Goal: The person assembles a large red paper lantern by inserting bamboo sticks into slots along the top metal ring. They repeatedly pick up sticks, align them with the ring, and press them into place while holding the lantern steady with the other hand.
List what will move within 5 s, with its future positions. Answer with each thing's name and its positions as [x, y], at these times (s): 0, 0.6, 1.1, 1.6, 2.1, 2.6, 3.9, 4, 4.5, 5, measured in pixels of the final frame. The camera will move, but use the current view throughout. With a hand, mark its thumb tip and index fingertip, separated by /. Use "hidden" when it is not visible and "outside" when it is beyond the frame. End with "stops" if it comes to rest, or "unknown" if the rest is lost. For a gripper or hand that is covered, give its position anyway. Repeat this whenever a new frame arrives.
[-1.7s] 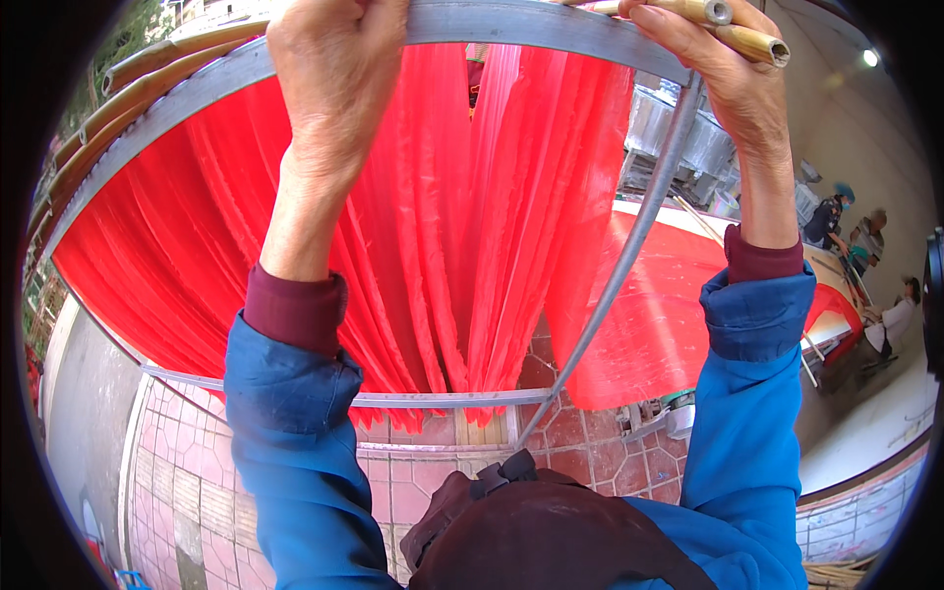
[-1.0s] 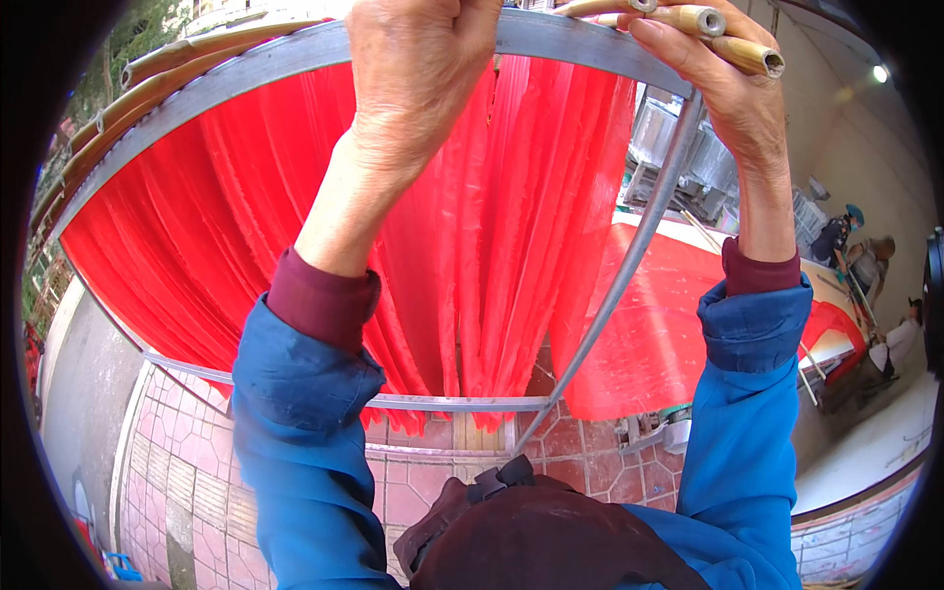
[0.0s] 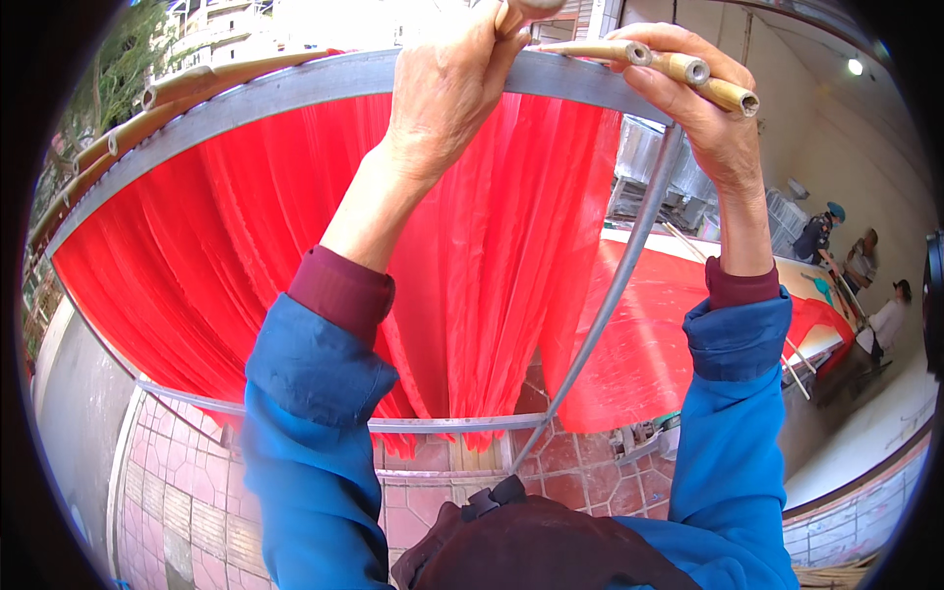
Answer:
bamboo stick: [528, 7] [528, 16] [519, 14] hidden hidden hidden [518, 48] [513, 49] [511, 36] hidden
bamboo stick: [214, 77] [214, 77] [214, 77] [213, 59] [238, 48] [243, 40] [242, 87] [239, 86] [221, 90] [236, 56]
left hand: [513, 39]/[502, 34] [487, 59]/[502, 32] [302, 93]/[286, 77] [274, 55]/[275, 42] [294, 51]/[292, 41] [311, 44]/[305, 36] [326, 72]/[318, 71] [327, 72]/[318, 71] [317, 66]/[305, 70] [333, 40]/[332, 24]
right hand: [632, 75]/[622, 41] [643, 75]/[626, 12] [538, 38]/outside [533, 14]/outside [528, 22]/outside [531, 21]/outside [530, 88]/[520, 13] [528, 88]/[515, 7] [542, 91]/[535, 1] [567, 62]/outside

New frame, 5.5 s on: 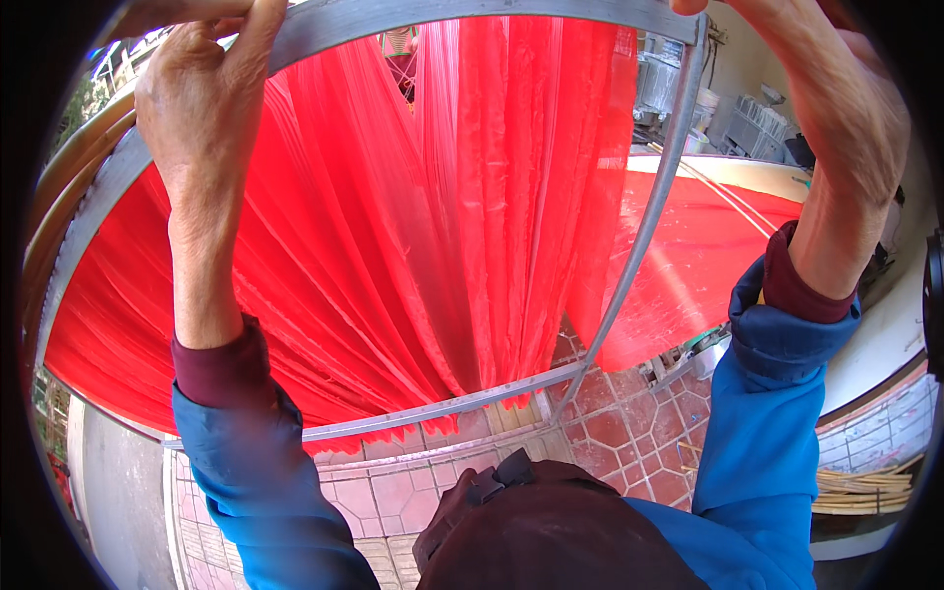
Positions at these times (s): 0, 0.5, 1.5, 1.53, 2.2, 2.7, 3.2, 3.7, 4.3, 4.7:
bamboo stick: [177, 12] [185, 18] hidden hidden hidden hidden hidden outside outside outside
bamboo stick: [77, 142] [77, 142] [77, 142] [77, 142] [77, 142] [77, 142] [77, 142] [77, 142] [91, 133] [104, 109]
left hand: [256, 23]/[251, 8] [265, 10]/outside outside outside outside outside outside [270, 37]/[267, 13] [170, 52]/[171, 54] [180, 29]/[196, 35]

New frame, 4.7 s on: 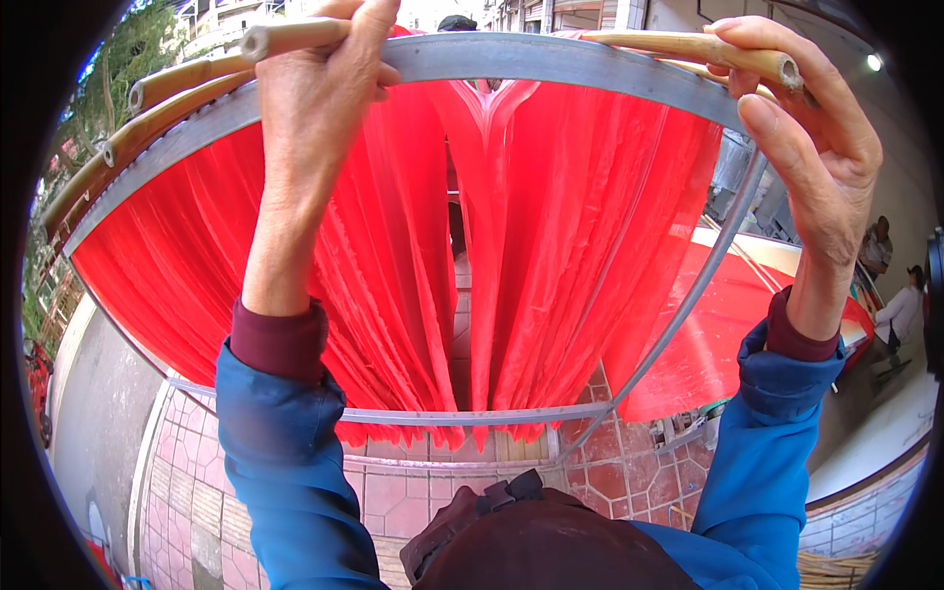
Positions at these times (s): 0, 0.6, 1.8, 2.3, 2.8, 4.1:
bamboo stick: [693, 50] [703, 39] [719, 37] [703, 34] [706, 31] hidden
bamboo stick: [302, 37] hidden hidden [404, 3] outside hidden
left hand: [383, 5]/[382, 16] outside/[470, 30] outside/[459, 8] outside/[472, 15] outside/[492, 38] outside/[569, 9]
right hand: [758, 112]/[739, 49] [727, 110]/[725, 27] [719, 96]/[727, 11] [763, 102]/[746, 28] [759, 105]/[740, 28] [769, 81]/outside

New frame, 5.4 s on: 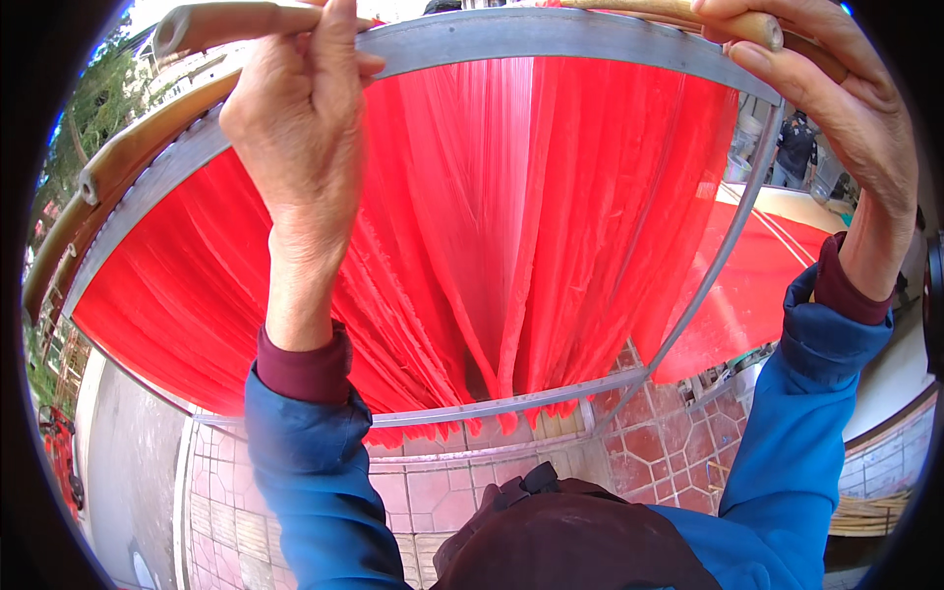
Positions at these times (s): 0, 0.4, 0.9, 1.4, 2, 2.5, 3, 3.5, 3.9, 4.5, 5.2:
bamboo stick: [243, 22] outside hidden hidden hidden [717, 17] outside outside hidden hidden hidden
bamboo stick: [155, 133] [155, 133] [155, 133] [155, 133] [155, 133] [155, 133] [156, 116] [249, 19] hidden hidden outside
left hand: [335, 12]/outside outside outside outside outside [349, 104]/[336, 76] [205, 91]/[209, 87] [309, 22]/outside outside outside [199, 136]/[182, 124]
right hand: [738, 72]/[714, 24] [731, 77]/[708, 38] [734, 16]/outside [727, 16]/outside [723, 13]/outside [756, 57]/[731, 7] [748, 48]/outside [741, 35]/outside [734, 39]/outside [727, 15]/outside outside

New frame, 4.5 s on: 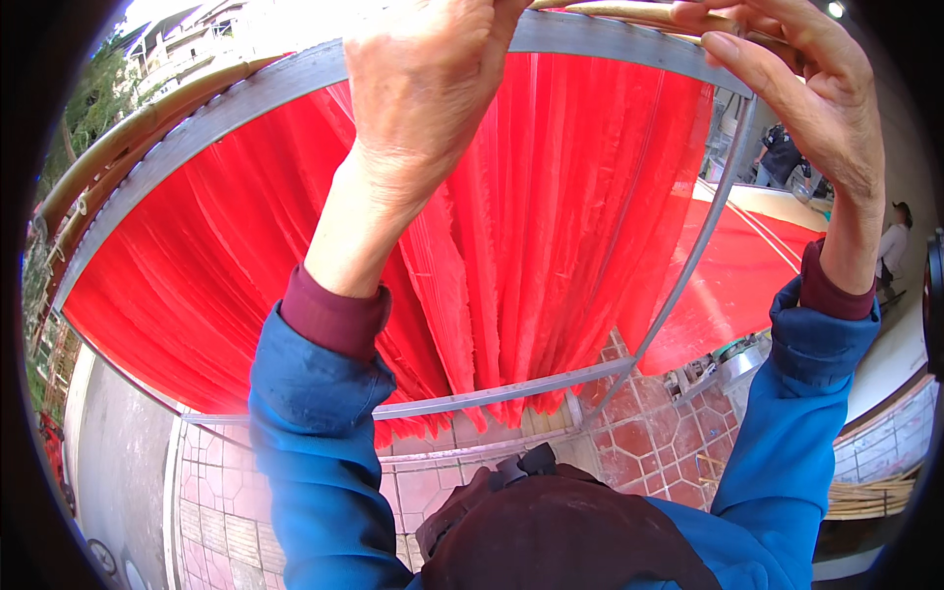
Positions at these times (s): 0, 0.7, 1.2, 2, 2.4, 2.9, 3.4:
long bamboo stick with slanted tip: [125, 136] [125, 136] [143, 101] outside [217, 12] outside [97, 126]
bamboo stick with dark jagged end: hidden hidden [163, 122] [163, 122] [163, 122] [170, 110] [235, 51]
left hand: outside [234, 117]/[215, 104] [254, 53]/[245, 38] outside [246, 128]/[229, 100] [199, 103]/[197, 81] [281, 52]/[279, 39]
right hand: [690, 35]/outside [579, 16]/outside [589, 20]/outside [543, 16]/outside [404, 29]/outside [420, 38]/outside [323, 23]/outside

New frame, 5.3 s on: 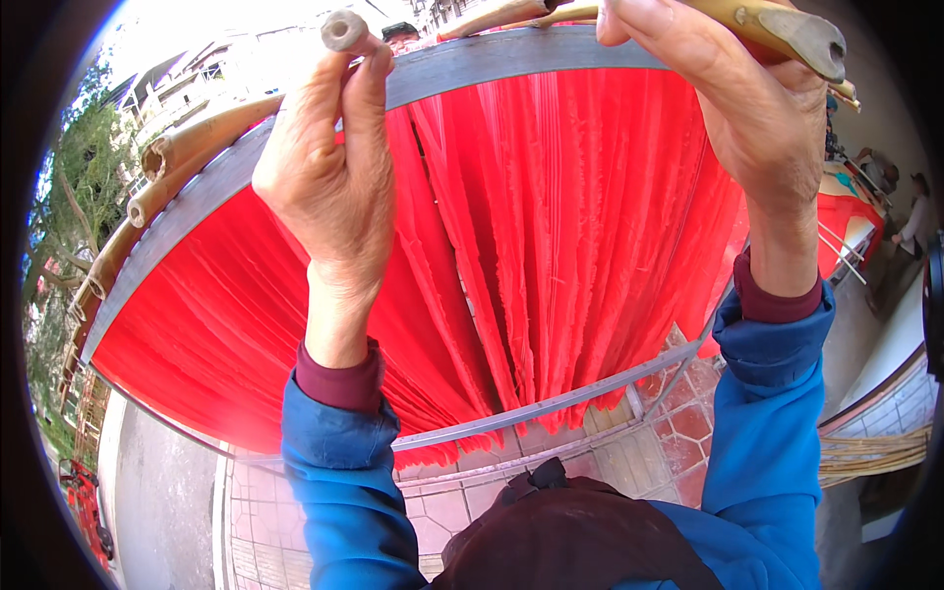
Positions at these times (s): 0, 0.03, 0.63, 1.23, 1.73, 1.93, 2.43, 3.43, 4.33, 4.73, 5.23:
long bamboo stick with slanted tip: [737, 18] [735, 15] [720, 2] [759, 18] [729, 12] [713, 9] outside stops
pale bamboo stick: [348, 34] [351, 32] [418, 17] [418, 17] [418, 17] [418, 17] [418, 17] [418, 17] hidden hidden hidden
thick bamboo stick: [207, 136] [207, 136] [207, 136] [196, 124] [273, 80] [292, 67] [340, 38] [340, 38] [340, 38] [340, 38] hidden
bamboo stick: [165, 187] [165, 187] [165, 187] [165, 187] [165, 187] [165, 187] [162, 189] [205, 145] hidden hidden hidden
thick bamboo stick: [114, 260] [114, 260] [114, 260] [114, 260] [114, 260] [114, 260] [114, 260] [114, 260] [122, 242] [106, 260] [107, 261]
left hand: [374, 59]/[360, 25] [377, 55]/[362, 20] [284, 170]/[245, 137] [247, 109]/[251, 94] [302, 79]/[297, 49] [318, 71]/[312, 58] [218, 191]/[185, 164] [271, 123]/[237, 100] [196, 250]/[168, 230] [189, 242]/[163, 227] [171, 254]/[140, 247]
right hand: [617, 10]/outside [618, 10]/outside [655, 14]/outside [650, 5]/outside [674, 22]/outside [658, 18]/outside [667, 112]/[635, 53] [219, 142]/[216, 107] [151, 219]/[119, 220] [133, 218]/[106, 221] [137, 203]/[112, 208]

